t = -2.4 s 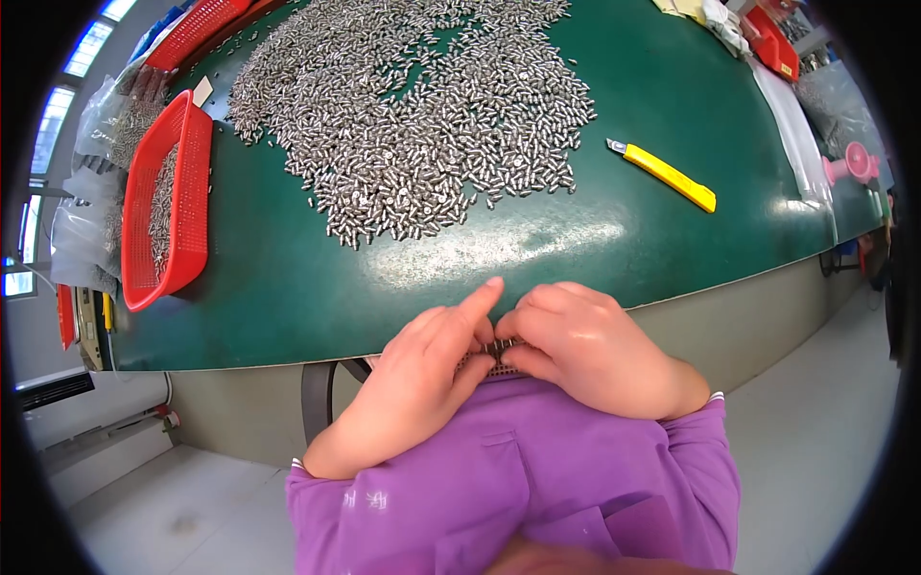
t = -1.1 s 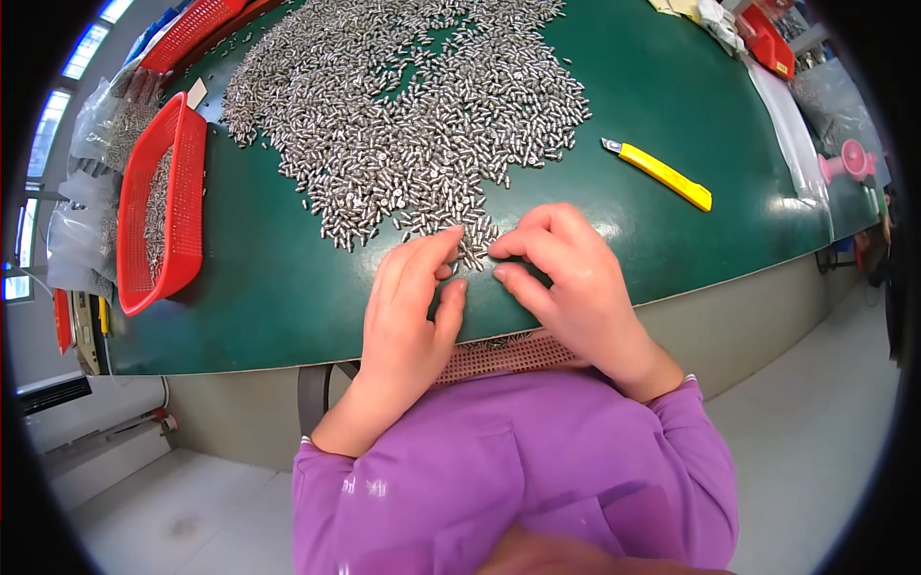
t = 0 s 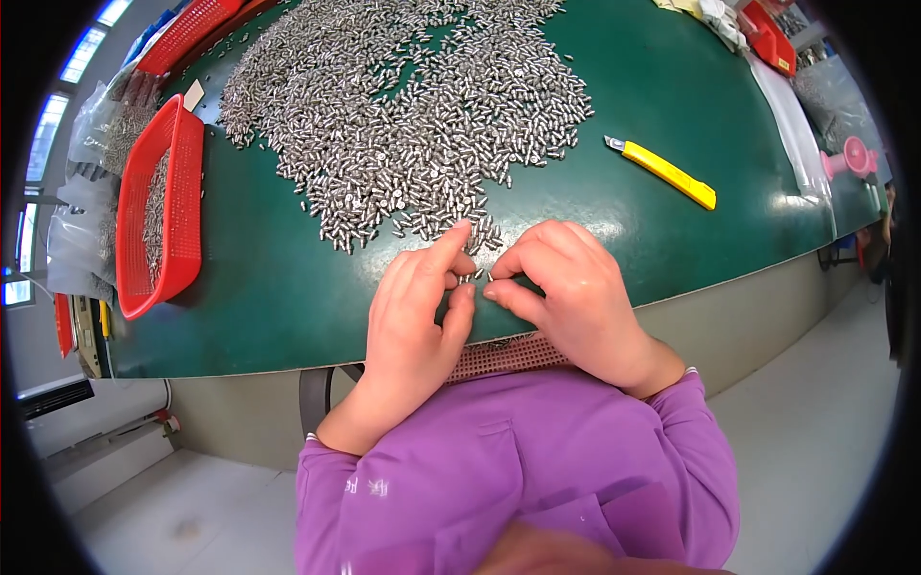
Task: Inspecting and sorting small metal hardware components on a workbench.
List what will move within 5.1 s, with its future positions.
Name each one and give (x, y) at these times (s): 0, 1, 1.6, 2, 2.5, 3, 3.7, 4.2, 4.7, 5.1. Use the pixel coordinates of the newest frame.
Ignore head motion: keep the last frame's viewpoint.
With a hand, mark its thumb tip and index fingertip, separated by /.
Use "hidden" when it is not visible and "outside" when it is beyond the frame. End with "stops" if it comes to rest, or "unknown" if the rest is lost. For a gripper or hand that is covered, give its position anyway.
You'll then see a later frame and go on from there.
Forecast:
small bunch of silver metal pins: (475, 277) (477, 282) (475, 282) (471, 293) (466, 295) (470, 292) (473, 291) hidden hidden hidden
left hand: (461, 289)/(468, 223) (461, 300)/(462, 232) (460, 294)/(459, 228) (460, 302)/(465, 236) (456, 303)/(469, 244) (444, 306)/(464, 246) (439, 297)/(455, 251) (433, 299)/(439, 235) (448, 287)/(446, 220) (457, 281)/(466, 217)
right hand: (501, 290)/(508, 272) (506, 294)/(501, 277) (497, 292)/(496, 277) (489, 290)/(493, 282) (490, 293)/(496, 284) (498, 288)/(496, 275) (489, 303)/(493, 282) (481, 317)/(468, 294) (508, 287)/(507, 265) (506, 269)/(505, 253)

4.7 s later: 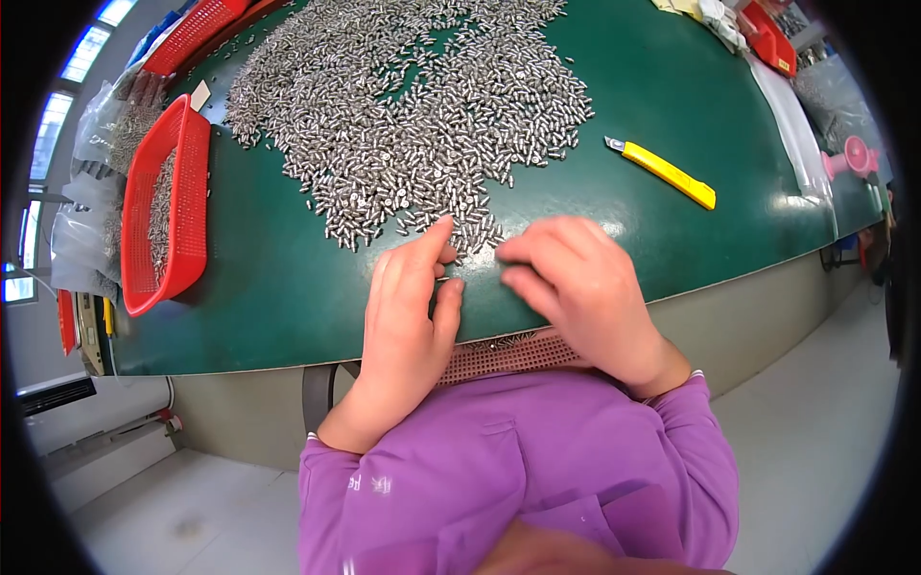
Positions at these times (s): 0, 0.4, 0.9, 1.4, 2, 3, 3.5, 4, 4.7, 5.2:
left hand: (450, 286)/(449, 220) (460, 280)/(469, 216) (466, 277)/(474, 215) (466, 273)/(474, 215) (462, 276)/(462, 207) (462, 279)/(462, 217) (462, 286)/(463, 216) (439, 288)/(439, 214) (463, 276)/(467, 210) (456, 282)/(469, 218)
right hand: (510, 286)/(509, 264) (507, 268)/(507, 251) (510, 264)/(508, 249) (507, 267)/(507, 250) (501, 280)/(496, 265) (497, 279)/(500, 264) (499, 287)/(498, 262) (481, 301)/(472, 286) (507, 267)/(499, 245) (502, 279)/(500, 267)

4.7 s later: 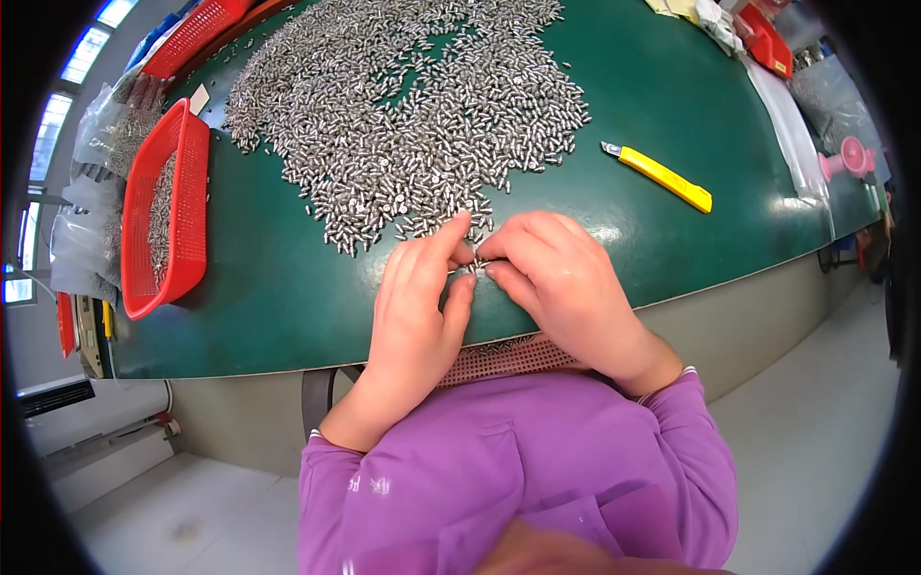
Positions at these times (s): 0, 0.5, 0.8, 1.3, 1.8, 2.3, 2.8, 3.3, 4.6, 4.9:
small bunch of silver metal pins: (475, 266) (468, 274) (470, 278) (471, 282) stops
left hand: (461, 281)/(464, 215) (454, 287)/(466, 223) (459, 286)/(466, 225) (457, 295)/(457, 230) (455, 292)/(458, 231) (456, 298)/(451, 228) (454, 297)/(453, 224) (453, 295)/(451, 220) (452, 295)/(437, 213) (452, 295)/(442, 214)
right hand: (504, 271)/(497, 250) (499, 283)/(498, 271) (497, 294)/(496, 283) (499, 288)/(500, 275) (494, 292)/(499, 280) (487, 296)/(494, 282) stops

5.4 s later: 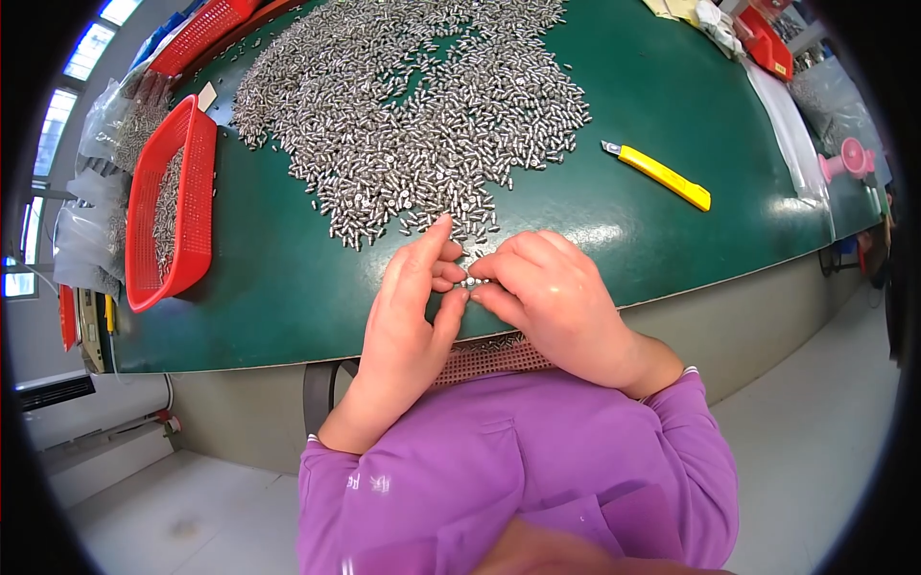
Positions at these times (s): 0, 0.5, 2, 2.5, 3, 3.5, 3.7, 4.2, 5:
small bunch of silver metal pins: (471, 282) (486, 330) hidden hidden hidden hidden hidden hidden hidden
left hand: (454, 293)/(448, 213) (467, 345)/(480, 257) (454, 277)/(459, 215) (451, 286)/(458, 222) (455, 279)/(454, 214) (455, 279)/(455, 215) (452, 284)/(456, 218) (453, 286)/(451, 220) (447, 290)/(453, 231)
right hand: (486, 295)/(484, 275) (501, 338)/(495, 318) (494, 282)/(491, 268) (498, 279)/(495, 265) (488, 276)/(490, 265) (483, 276)/(487, 263) (483, 280)/(487, 268) stops

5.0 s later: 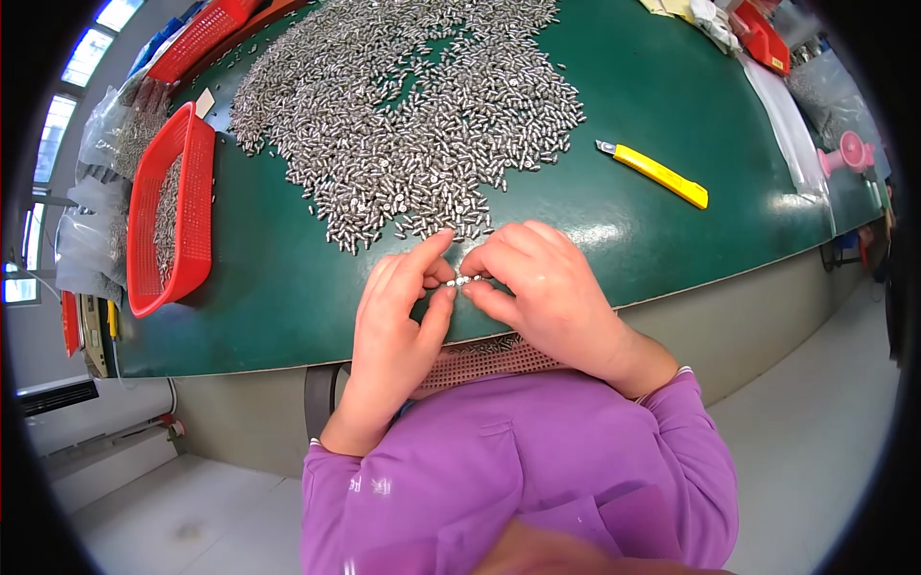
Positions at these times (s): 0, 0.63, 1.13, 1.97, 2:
right hand: (477, 289)/(480, 273) (478, 294)/(475, 271) (509, 285)/(501, 255) (488, 281)/(491, 271) (488, 280)/(492, 271)

